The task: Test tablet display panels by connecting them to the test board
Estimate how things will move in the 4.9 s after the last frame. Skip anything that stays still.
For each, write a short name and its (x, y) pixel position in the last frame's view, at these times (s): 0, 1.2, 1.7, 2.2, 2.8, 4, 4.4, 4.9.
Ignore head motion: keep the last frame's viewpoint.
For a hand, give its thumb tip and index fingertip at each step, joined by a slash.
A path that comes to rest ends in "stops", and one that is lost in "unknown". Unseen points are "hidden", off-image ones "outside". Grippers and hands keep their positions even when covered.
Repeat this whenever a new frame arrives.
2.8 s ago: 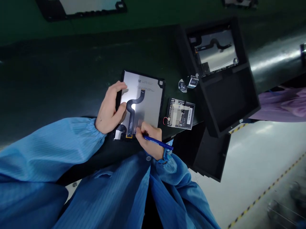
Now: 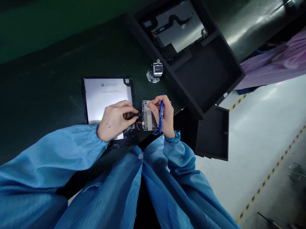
tablet display panel with flex cable: (109, 111) (109, 112) (110, 114) (116, 109) (131, 107) (105, 107) (100, 103) (114, 107)
blue pen: (161, 115) (151, 114) (145, 126) (166, 119) (162, 116) (163, 116) (161, 115) (134, 142)
left hand: (139, 115)/(139, 113) (138, 114)/(140, 114) (76, 131)/(68, 111) (69, 92)/(106, 104) (84, 97)/(100, 89) (73, 102)/(78, 99) (66, 98)/(82, 96) (79, 105)/(99, 102)
right hand: (151, 103)/(154, 104) (143, 113)/(144, 107) (137, 144)/(132, 108) (146, 124)/(149, 79) (146, 105)/(151, 75) (158, 105)/(156, 107) (147, 123)/(154, 94) (117, 145)/(118, 131)

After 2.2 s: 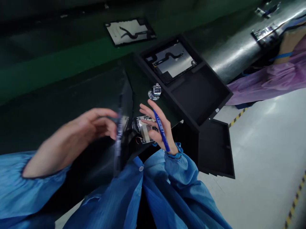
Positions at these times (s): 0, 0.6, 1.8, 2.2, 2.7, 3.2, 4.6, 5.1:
tablet display panel with flex cable: (123, 121) (134, 120) (111, 119) (108, 116) (119, 120) (121, 121) (128, 123) (129, 127)
blue pen: (161, 130) (159, 127) (161, 128) (160, 127) (135, 150) (149, 146) (167, 134) (145, 89)
left hand: (95, 110)/(116, 117) (97, 111)/(110, 106) (85, 116)/(89, 113) (82, 112)/(93, 110) (90, 118)/(107, 115) (93, 119)/(106, 116) (103, 119)/(119, 121) (108, 120)/(122, 121)
right hand: (146, 133)/(149, 99) (146, 118)/(150, 96) (156, 118)/(155, 120) (147, 134)/(153, 109) (120, 152)/(122, 140) (135, 147)/(136, 134) (157, 124)/(156, 128) (119, 78)/(118, 74)

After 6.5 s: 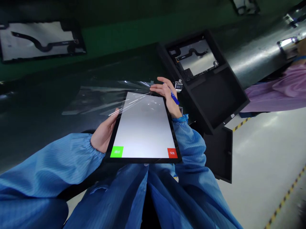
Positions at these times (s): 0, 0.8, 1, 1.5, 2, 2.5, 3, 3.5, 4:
tablet display panel with flex cable: (144, 125) (146, 124) (145, 123) (145, 120) (145, 120) (131, 117) (138, 116) (136, 116) (134, 117)
blue pen: (175, 99) (182, 75) (203, 94) (161, 128) (180, 130) (182, 120) (140, 125) (175, 128) (179, 121)
left hand: (118, 112)/(135, 113) (127, 114)/(139, 116) (125, 113)/(138, 115) (123, 112)/(135, 113) (121, 114)/(134, 115) (104, 114)/(118, 113) (114, 114)/(128, 113) (107, 114)/(124, 115) (105, 111)/(120, 111)
right hand: (165, 82)/(158, 79) (167, 53)/(152, 47) (198, 71)/(189, 69) (143, 134)/(140, 114) (166, 120)/(162, 116) (176, 111)/(172, 110) (130, 135)/(124, 114) (162, 116)/(159, 111) (176, 111)/(172, 111)

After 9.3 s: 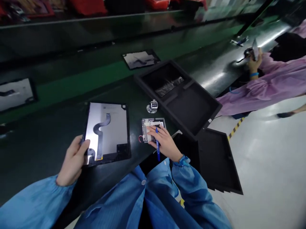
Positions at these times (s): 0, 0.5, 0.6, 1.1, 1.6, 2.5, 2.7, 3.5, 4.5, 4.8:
blue pen: (157, 144) (133, 158) (133, 154) (129, 156) (135, 130) (147, 132) (155, 130) (150, 140) (144, 137) (146, 144)
left hand: (92, 137)/(92, 137) (100, 148)/(95, 132) (99, 148)/(96, 132) (99, 149)/(96, 132) (105, 148)/(108, 137) (116, 136)/(117, 130) (120, 135)/(121, 131) (133, 139)/(132, 139) (133, 138)/(134, 138) (91, 142)/(90, 128)
right hand: (148, 142)/(147, 135) (114, 146)/(117, 148) (109, 146)/(117, 150) (112, 148)/(120, 154) (118, 123)/(118, 123) (132, 126)/(134, 120) (150, 124)/(148, 119) (144, 135)/(142, 130) (138, 134)/(141, 126) (134, 150)/(136, 129)

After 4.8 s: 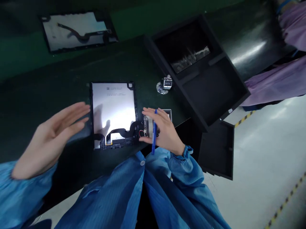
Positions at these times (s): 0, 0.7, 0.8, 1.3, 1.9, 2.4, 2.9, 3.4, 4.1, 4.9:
tablet display panel with flex cable: (114, 115) (147, 110) (159, 113) (114, 113) (114, 113) (118, 113) (121, 112) (125, 113) (129, 115) (130, 120)
blue pen: (154, 132) (184, 130) (189, 127) (152, 128) (166, 127) (149, 132) (144, 130) (170, 119) (169, 131) (146, 89)
left hand: (89, 123)/(88, 105) (97, 116)/(133, 121) (116, 120)/(135, 123) (90, 105)/(107, 106) (90, 112)/(89, 105) (93, 111)/(108, 106) (92, 111)/(110, 108) (96, 112)/(110, 110) (99, 111)/(118, 113) (105, 112)/(122, 114)
right hand: (140, 136)/(144, 113) (169, 131)/(170, 89) (174, 119)/(179, 90) (141, 115)/(146, 94) (164, 114)/(162, 117) (138, 124)/(149, 100) (127, 125)/(151, 97) (164, 95)/(159, 89) (153, 116)/(152, 117) (113, 70)/(120, 78)

